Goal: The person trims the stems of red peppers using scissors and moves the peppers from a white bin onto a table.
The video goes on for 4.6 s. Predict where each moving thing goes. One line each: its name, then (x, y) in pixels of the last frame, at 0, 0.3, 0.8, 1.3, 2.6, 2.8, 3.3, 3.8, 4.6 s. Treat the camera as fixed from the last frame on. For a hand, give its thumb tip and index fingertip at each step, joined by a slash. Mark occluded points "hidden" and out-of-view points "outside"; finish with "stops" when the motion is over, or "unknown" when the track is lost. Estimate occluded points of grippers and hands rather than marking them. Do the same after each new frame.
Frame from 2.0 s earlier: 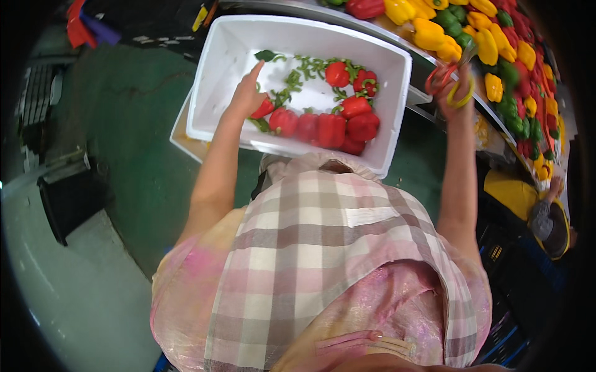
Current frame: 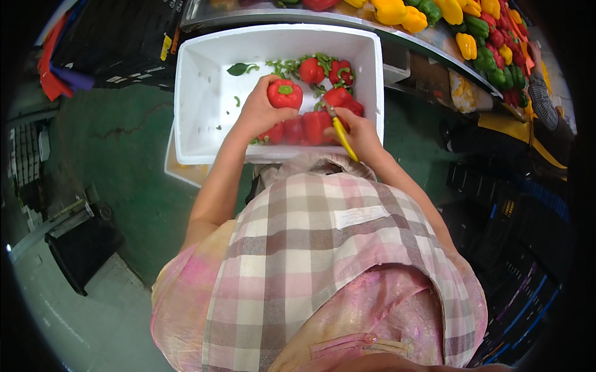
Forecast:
scissors with red and yellow handles: (338, 126) (356, 107) (471, 27) (399, 74) (337, 103) (339, 108) (335, 119) (378, 108) (348, 111)
red bell pepper: (285, 94) (316, 96) outside hidden hidden hidden hidden hidden hidden
red bell pepper: (273, 133) (273, 133) (273, 133) (273, 133) (286, 91) (291, 97) (288, 107) (348, 87) (297, 84)
left hand: (294, 108)/(282, 81) (306, 95)/(310, 74) (302, 99)/(306, 88) (261, 115)/(251, 103) (267, 71)/(295, 81) (274, 75)/(300, 89) (276, 86)/(291, 100) (316, 101)/(310, 66) (285, 80)/(294, 65)
right hand: (331, 125)/(332, 113) (349, 94)/(328, 92) (479, 16)/(459, 2) (409, 58)/(389, 56) (338, 122)/(340, 94) (341, 122)/(340, 100) (339, 126)/(337, 108) (374, 80)/(343, 84) (344, 106)/(336, 109)

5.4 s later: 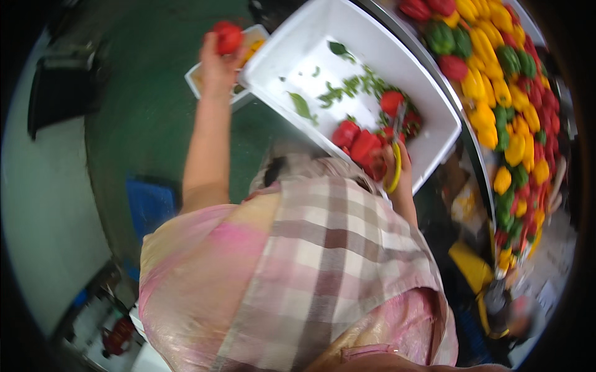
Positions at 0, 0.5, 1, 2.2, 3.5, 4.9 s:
scissors with red and yellow handles: (396, 147) (411, 153) (414, 177) (408, 167) (418, 148) (427, 180)
red bell pepper: (226, 38) (231, 87) hidden hidden hidden hidden
red bell pepper: (346, 135) (346, 135) (346, 135) (346, 135) (346, 135) (350, 122)
red bell pepper: (366, 148) (366, 148) (366, 148) (426, 130) (441, 154) hidden
left hand: (215, 35)/(224, 31) (353, 130)/(356, 116) (344, 134)/(350, 123) (406, 127)/(406, 104) (402, 113)/(399, 116) (350, 134)/(349, 108)
right hand: (388, 146)/(386, 140) (404, 148)/(400, 143) (408, 171)/(409, 165) (393, 174)/(415, 160) (409, 146)/(417, 133) (418, 178)/(423, 166)

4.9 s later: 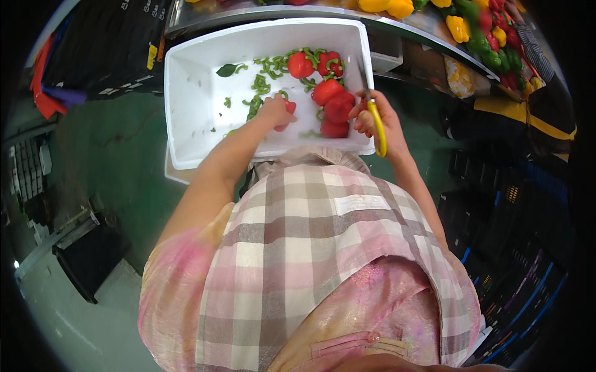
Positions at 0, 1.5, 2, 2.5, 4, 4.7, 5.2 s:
scissors with red and yellow handles: (371, 104) (354, 76) (353, 77) (353, 77) (424, 96) (326, 108) (318, 109)
red bell pepper: (283, 113) (287, 91) (312, 98) (316, 94) hidden hidden hidden
red bell pepper: (340, 108) (340, 108) hidden hidden (344, 108) (270, 65) (278, 76)
left hand: (295, 120)/(278, 101) (260, 77)/(300, 80) (300, 88)/(306, 79) (304, 70)/(306, 68) (347, 119)/(342, 92) (250, 65)/(266, 52) (266, 89)/(260, 70)
right hand: (357, 112)/(358, 95) (339, 81)/(335, 64) (332, 99)/(335, 67) (331, 94)/(342, 66) (431, 85)/(416, 78) (318, 123)/(326, 98) (305, 116)/(315, 106)

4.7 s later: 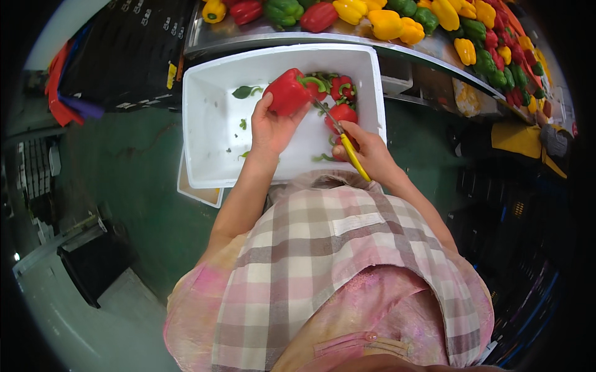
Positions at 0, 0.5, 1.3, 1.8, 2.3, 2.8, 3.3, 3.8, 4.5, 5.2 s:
scissors with red and yellow handles: (342, 137) (333, 137) (356, 137) (394, 133) (390, 133) (357, 142) (336, 145) (345, 136) (386, 128) (386, 129)
red bell pepper: (288, 92) (295, 103) (312, 12) hidden hidden hidden hidden hidden hidden hidden
red bell pepper: (341, 117) (341, 117) (341, 117) (341, 117) (346, 117) (316, 106) (299, 119) (290, 117) (330, 52) outside
left hand: (269, 93)/(284, 79) (285, 117)/(278, 96) (277, 5)/(295, 5) (338, 103)/(330, 95) (350, 127)/(334, 104) (322, 126)/(303, 85) (310, 134)/(292, 98) (287, 116)/(283, 99) (306, 39)/(333, 45) outside
right hand: (334, 151)/(341, 127) (321, 143)/(330, 133) (341, 141)/(345, 131) (389, 127)/(385, 122) (381, 130)/(379, 124) (347, 152)/(357, 133) (330, 156)/(340, 144) (333, 143)/(339, 130) (375, 127)/(375, 121) (376, 127)/(376, 120)

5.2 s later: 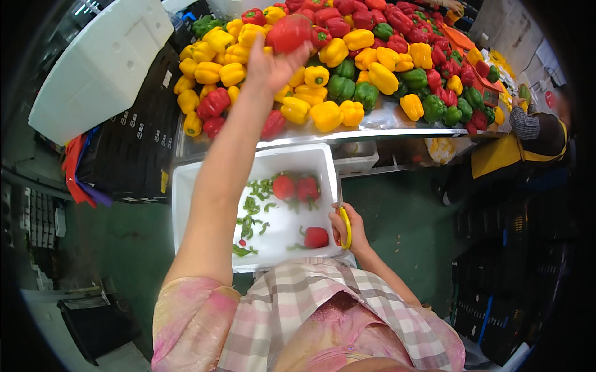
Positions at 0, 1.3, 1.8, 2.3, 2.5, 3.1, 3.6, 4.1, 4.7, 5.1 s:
scissors with red and yellow handles: (342, 213) (339, 213) (320, 229) (303, 240) (302, 241) (309, 229) (305, 208) (314, 217) (335, 212) (351, 214)
red bell pepper: (307, 189) hidden (276, 199) (257, 216) (258, 218) (260, 224) (261, 226) (256, 208) (252, 44) hidden
left hand: (262, 38)/(289, 33) (310, 220)/(307, 202) (271, 194)/(273, 182) (262, 221)/(255, 198) (265, 225)/(254, 199) (259, 226)/(255, 206) (252, 223)/(254, 208) (235, 202)/(257, 196) (228, 61)/(254, 56) (268, 124)/(273, 127)
right hand: (332, 214)/(333, 207) (329, 213)/(329, 209) (310, 241)/(318, 223) (296, 254)/(304, 238) (295, 255)/(304, 239) (296, 240)/(301, 228) (294, 225)/(294, 204) (307, 226)/(313, 208) (324, 221)/(330, 206) (339, 215)/(342, 206)

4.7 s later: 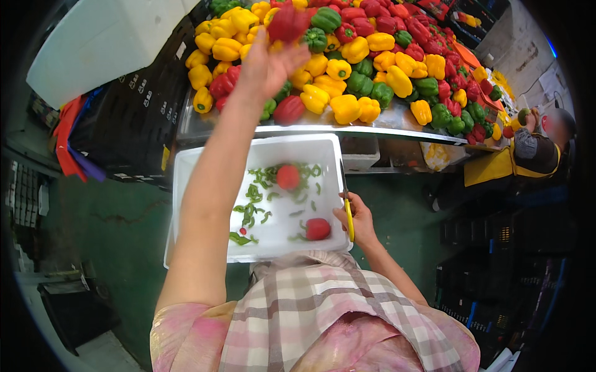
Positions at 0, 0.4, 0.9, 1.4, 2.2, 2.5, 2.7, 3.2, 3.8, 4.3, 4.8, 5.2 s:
scissors with red and yellow handles: (346, 203) (362, 206) (357, 207) (353, 204) (318, 218) (310, 223) (310, 225) (341, 212) (369, 219) (358, 218) (362, 215) (326, 219)
red bell pepper: (288, 177) (288, 177) (290, 172) (282, 172) (273, 203) (273, 211) (274, 214) (276, 183) hidden hidden hidden hidden
red bell pepper: (318, 229) (318, 229) (318, 229) (318, 229) (318, 229) (318, 229) (318, 229) (318, 229) (318, 229) (320, 229) (286, 174) (273, 177)
left hand: (261, 36)/(286, 37) (287, 108)/(290, 112) (297, 179)/(286, 163) (266, 162)/(280, 162) (280, 215)/(270, 179) (278, 223)/(276, 190) (278, 224)/(274, 191) (266, 164)/(280, 165) (317, 192)/(316, 184) (318, 238)/(321, 222) (273, 167)/(284, 162) (262, 175)/(273, 165)
right hand: (336, 211)/(340, 196) (350, 206)/(352, 198) (346, 211)/(348, 201) (342, 210)/(344, 195) (313, 234)/(318, 210) (307, 235)/(314, 222) (308, 236)/(313, 225) (332, 220)/(334, 209) (361, 220)/(360, 213) (350, 220)/(350, 217) (349, 222)/(356, 205) (314, 234)/(323, 209)

